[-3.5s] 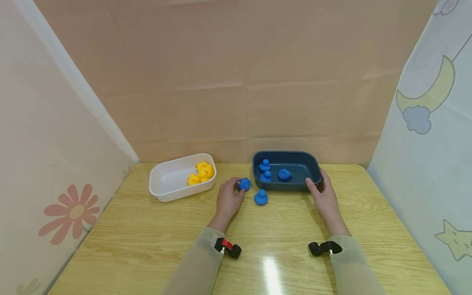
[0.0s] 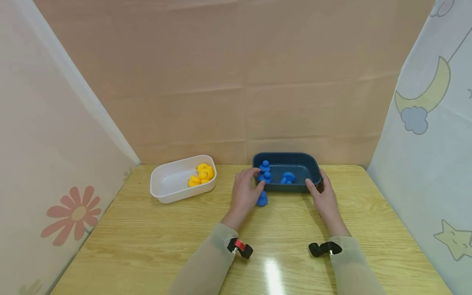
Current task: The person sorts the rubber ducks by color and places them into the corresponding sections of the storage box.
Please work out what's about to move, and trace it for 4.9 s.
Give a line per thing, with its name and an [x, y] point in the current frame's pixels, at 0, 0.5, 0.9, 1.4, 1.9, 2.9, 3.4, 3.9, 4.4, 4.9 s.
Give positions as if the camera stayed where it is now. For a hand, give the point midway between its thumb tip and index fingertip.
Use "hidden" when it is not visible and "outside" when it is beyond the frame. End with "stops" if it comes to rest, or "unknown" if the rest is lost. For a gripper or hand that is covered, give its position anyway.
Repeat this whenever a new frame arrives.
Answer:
blue rubber duck: [262, 199] [262, 199] [262, 199] [262, 198] [261, 197] [261, 198] [262, 198] [264, 196] [269, 180] [275, 172]
left hand: [266, 177] [261, 184] [263, 190] [266, 195] [266, 197] [265, 200] [266, 200] [269, 198] [274, 181] [279, 174]

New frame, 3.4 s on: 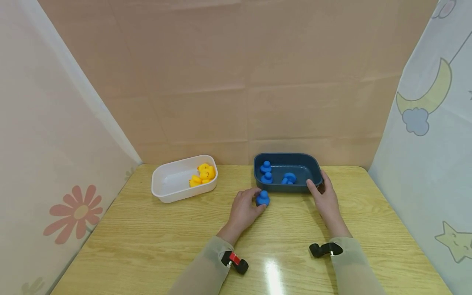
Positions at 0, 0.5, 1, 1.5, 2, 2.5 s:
blue rubber duck: [263, 198] [265, 196] [270, 180] [276, 173] [276, 179] [276, 179]
left hand: [267, 200] [270, 198] [275, 182] [280, 174] [280, 173] [266, 177]

